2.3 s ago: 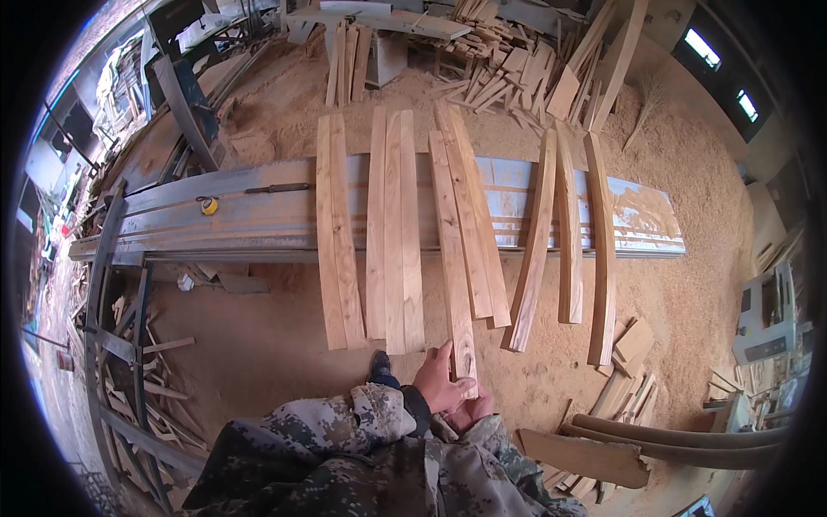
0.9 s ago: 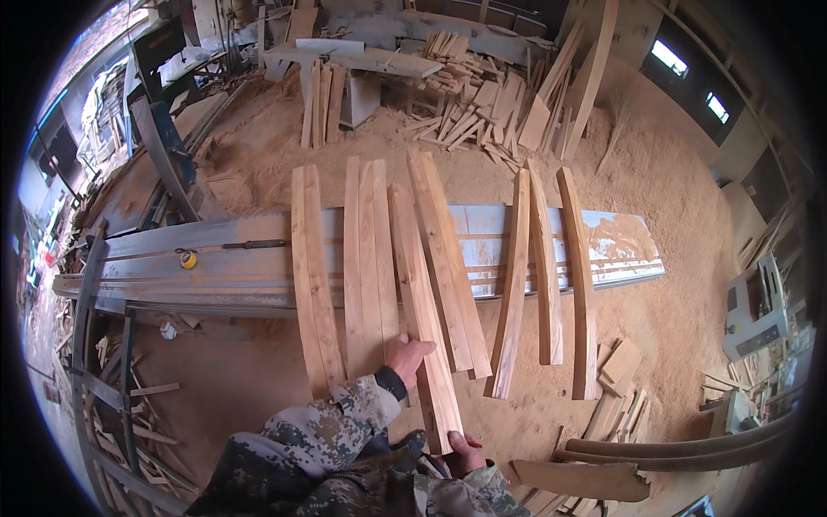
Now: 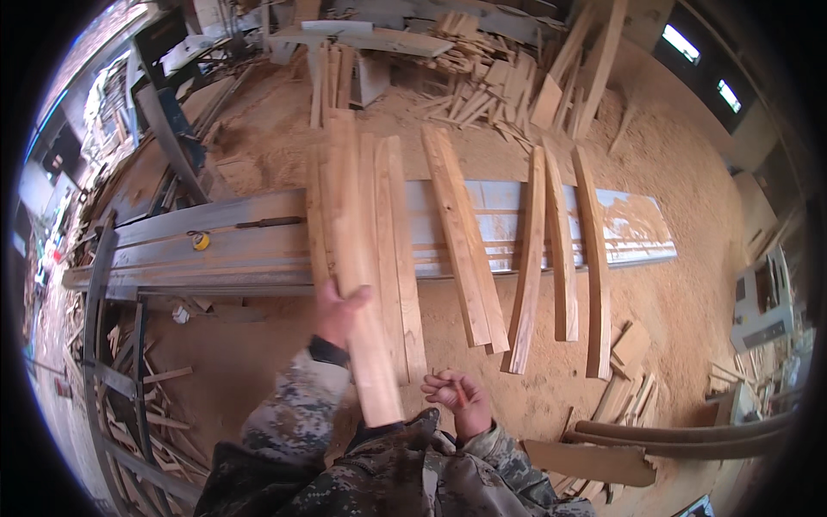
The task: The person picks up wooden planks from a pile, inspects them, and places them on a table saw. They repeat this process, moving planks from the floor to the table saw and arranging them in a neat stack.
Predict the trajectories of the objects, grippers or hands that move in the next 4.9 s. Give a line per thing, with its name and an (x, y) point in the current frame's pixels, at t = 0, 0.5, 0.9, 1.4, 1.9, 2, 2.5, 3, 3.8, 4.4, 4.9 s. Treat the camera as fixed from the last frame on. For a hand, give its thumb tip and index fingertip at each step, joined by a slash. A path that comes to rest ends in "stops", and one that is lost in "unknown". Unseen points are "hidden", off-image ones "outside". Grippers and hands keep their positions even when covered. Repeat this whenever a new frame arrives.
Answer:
wooden plank with dark knots: (354, 265) (295, 261) (299, 259) (302, 261) stops
wooden plank with dark knots: (455, 239) (462, 244) (445, 252) (430, 265) (427, 254) (426, 254) (428, 268) (428, 272) (448, 323) (465, 339) (472, 318)
red pencil: (460, 393) (467, 382) (471, 375) (468, 380) (463, 380) hidden hidden hidden hidden (512, 457) (526, 445)
left hand: (368, 289)/(360, 281) (303, 276)/(285, 267) (306, 285)/(281, 262) (306, 304)/(283, 278) (328, 325)/(312, 301) (330, 324)/(313, 299) (334, 318)/(320, 294) (370, 320)/(357, 295) (472, 350)/(442, 341) (473, 370)/(463, 357) (484, 365)/(452, 341)
right hand: (443, 393)/(441, 378) (491, 345)/(474, 347) (459, 366)/(471, 362) (459, 374)/(462, 374) (458, 374)/(465, 372) (469, 368)/(466, 370) (466, 369)/(444, 369) (467, 382)/(449, 379) (481, 457)/(488, 449) (488, 466)/(500, 459) (500, 461)/(513, 448)

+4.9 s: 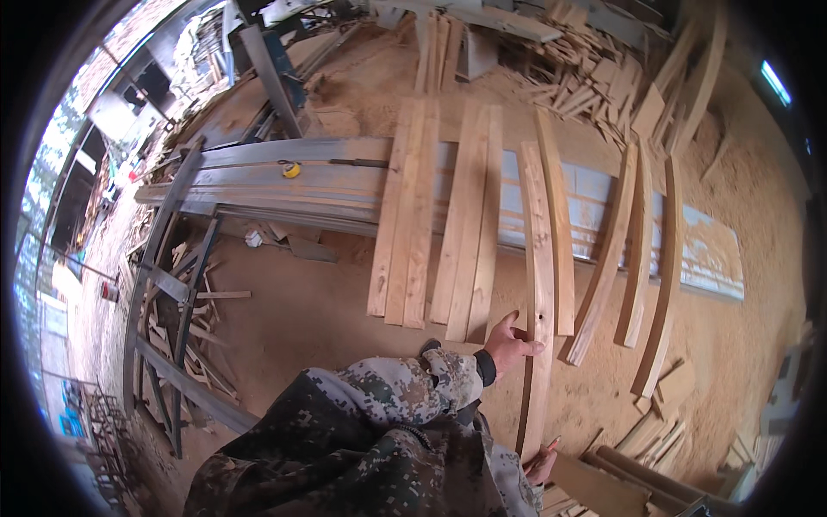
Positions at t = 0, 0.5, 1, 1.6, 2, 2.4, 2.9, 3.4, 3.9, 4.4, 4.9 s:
wooden plank with dark knots: (389, 207) (389, 207) (389, 207) (389, 207) (394, 192) (418, 208) (413, 208) (396, 217) (399, 212) (399, 210) (392, 209)
wooden plank with dark knots: (540, 297) (429, 222) (374, 207) (386, 199) (378, 189) (403, 205) (398, 205) (381, 210) (381, 205) (382, 202) (384, 198)
light wooden plank: (404, 209) (404, 209) (404, 209) (404, 209) (410, 199) (440, 217) (447, 224) (447, 224) (441, 225) (430, 219) (415, 209)
light wooden plank: (421, 212) (421, 212) (421, 212) (421, 212) (424, 202) (456, 217) (462, 225) (462, 225) (459, 228) (446, 224) (432, 213)
red pencil: (549, 447) (483, 346) (417, 335) (506, 350) hidden hidden hidden hidden hidden hidden hidden
left hand: (539, 346)/(515, 316) (461, 229)/(445, 210) (385, 202)/(386, 196) (387, 208)/(388, 194) (382, 254)/(387, 231) (410, 270)/(409, 244) (403, 266)/(400, 236) (373, 262)/(363, 237) (378, 263)/(379, 242) (378, 286)/(383, 263) (361, 273)/(358, 249)
right hand: (519, 455)/(536, 446) (449, 374)/(469, 346) (393, 346)/(410, 334) (486, 353)/(491, 348) (470, 332)/(482, 328) (488, 346)/(503, 336) (518, 365)/(515, 361) (455, 386)/(455, 384) (438, 349)/(433, 354) (418, 338)/(411, 339) (439, 354)/(427, 354)

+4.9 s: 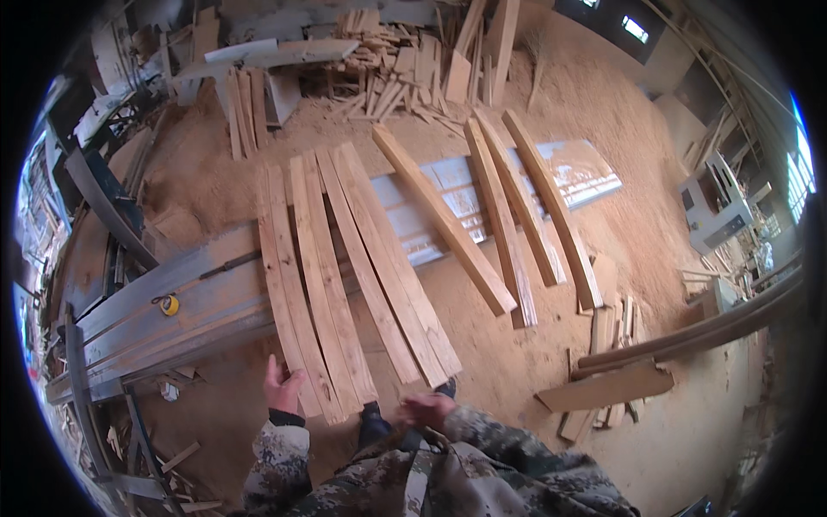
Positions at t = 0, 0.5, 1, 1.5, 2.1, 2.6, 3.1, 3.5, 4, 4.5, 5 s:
thick yellowish wooden plank: (445, 220) (445, 220) (443, 239) (457, 287) (465, 319) (434, 346) (431, 370) (420, 385) (385, 383) (352, 385) (369, 395)
red pencil: hidden (491, 354) (487, 372) (519, 385) (565, 401) (566, 387) (571, 376) (568, 370) (560, 372) (552, 373) (545, 374)
left hand: (300, 374)/(280, 353) (457, 278)/(422, 260) (468, 290)/(458, 277) (471, 330)/(465, 324) (454, 308)/(461, 295) (417, 344)/(404, 303) (347, 370)/(388, 328) (334, 390)/(362, 350) (325, 394)/(336, 370) (324, 387)/(353, 373) (305, 390)/(329, 369)
right hand: (414, 395)/(403, 401) (509, 332)/(499, 324) (501, 340)/(480, 340) (505, 395)/(495, 382) (553, 426)/(543, 386) (555, 408)/(542, 373) (553, 396)/(556, 351) (551, 391)/(543, 351) (542, 386)/(544, 343) (526, 385)/(526, 357) (543, 392)/(520, 365)

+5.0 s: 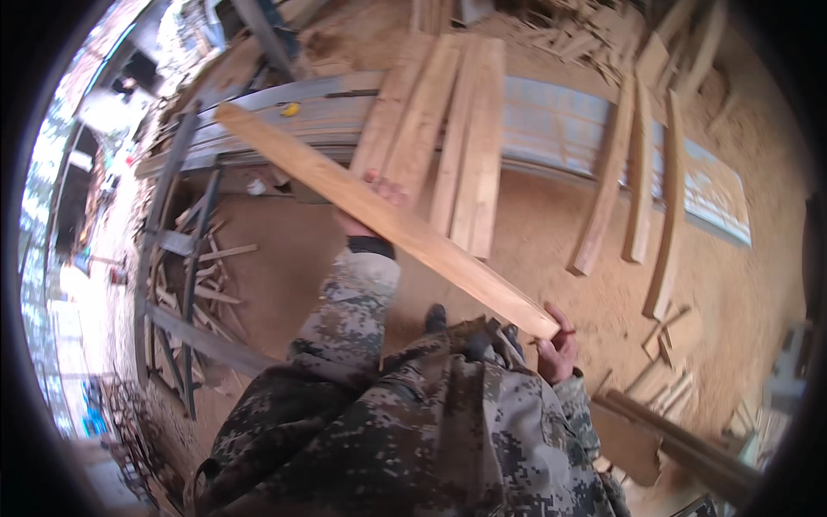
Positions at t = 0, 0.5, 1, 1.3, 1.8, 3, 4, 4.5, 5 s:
thick yellowish wooden plank: (385, 220) (413, 230) (462, 189) (546, 177) (544, 191) (552, 196) (535, 181) (523, 186) (516, 153)
red pencil: (558, 335) (566, 342) (561, 350) (552, 339) (538, 323) (540, 314) (522, 317) (518, 313) (519, 270)
left hand: (339, 187)/(368, 179) (365, 171)/(388, 163) (432, 150)/(453, 143) (532, 191)/(533, 185) (524, 278)/(514, 268) (518, 303)/(503, 262) (514, 295)/(518, 284) (495, 278)/(517, 287) (482, 276)/(498, 282)
right hand: (541, 346)/(545, 310) (527, 344)/(572, 303) (526, 360)/(551, 321) (515, 355)/(524, 328) (508, 332)/(514, 324) (532, 332)/(511, 311) (499, 326)/(521, 293) (495, 325)/(518, 290) (498, 281)/(519, 270)

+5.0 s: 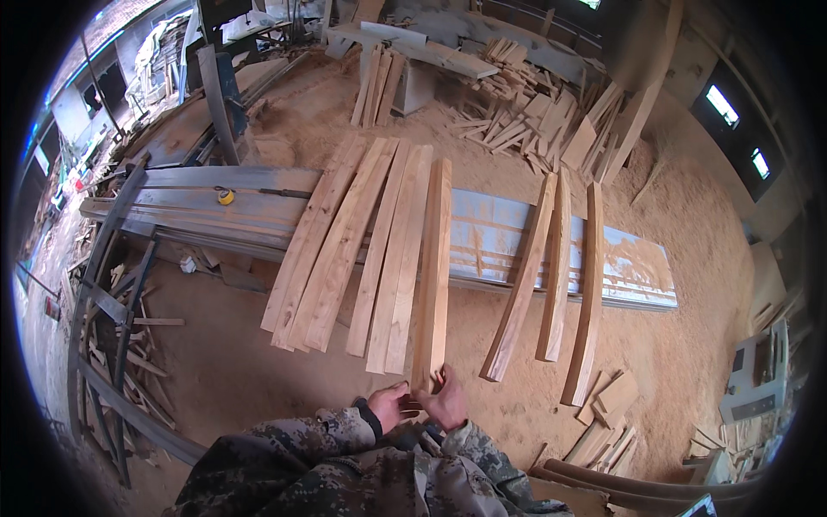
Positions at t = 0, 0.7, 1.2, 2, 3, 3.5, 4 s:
wooden plank with dark knots: (300, 233) (300, 233) (300, 233) (300, 233) (300, 233) (305, 234) (277, 225)
thick yellowish wooden plank: (434, 271) (431, 265) (428, 266) (421, 263) (432, 254) stops
red pencil: (437, 379) (427, 374) (432, 370) hidden hidden (457, 420) (463, 422)
left hand: (402, 384)/(418, 388) (396, 388)/(406, 388) (368, 361)/(374, 356) (389, 367)/(388, 354) (276, 337)/(279, 336) (292, 310)/(286, 304) (248, 305)/(262, 309)
right hand: (417, 390)/(437, 379) (406, 377)/(433, 352) (411, 378)/(443, 342) (404, 375)/(413, 340) (423, 366)/(431, 341) (447, 416)/(447, 413) (453, 415)/(454, 416)

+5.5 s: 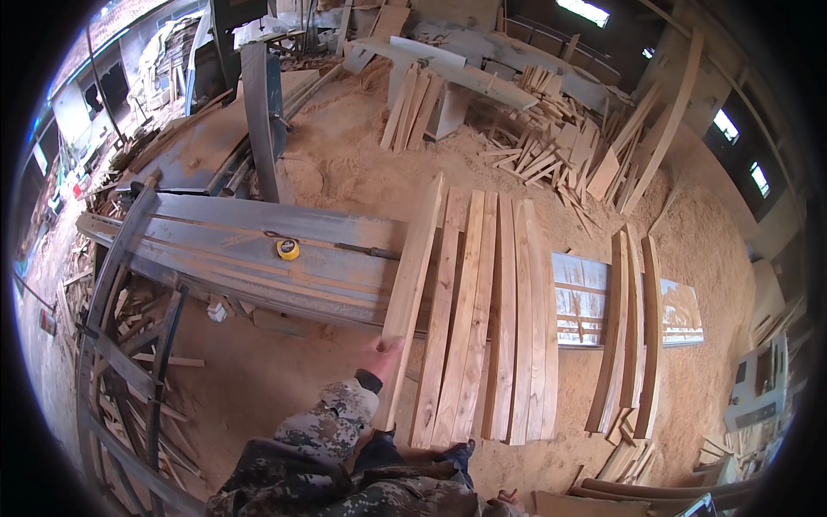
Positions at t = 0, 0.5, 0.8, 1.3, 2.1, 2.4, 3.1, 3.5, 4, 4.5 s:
wooden plank with dark knots: (408, 295) (415, 313) (415, 317) (417, 313) (425, 310) (422, 297) stops
red pencil: (509, 496) (510, 492) (508, 502) (501, 489) (488, 486) (482, 474) (515, 485) (566, 442) (588, 444) (609, 437)
left hand: (400, 343)/(387, 342) (414, 356)/(404, 330) (418, 357)/(413, 341) (422, 376)/(417, 359) (422, 377)/(421, 364) (420, 374)/(417, 365) (383, 346)/(371, 324) (546, 373)/(537, 344) (595, 360)/(585, 332) (606, 348)/(596, 321)
right hand: (508, 479)/(499, 482) (504, 491)/(499, 488) (498, 502)/(498, 497) (490, 489)/(493, 488) (476, 486)/(479, 482) (473, 474)/(474, 469) (519, 475)/(516, 469) (589, 435)/(577, 426) (588, 433)/(586, 430) (596, 437)/(601, 434)

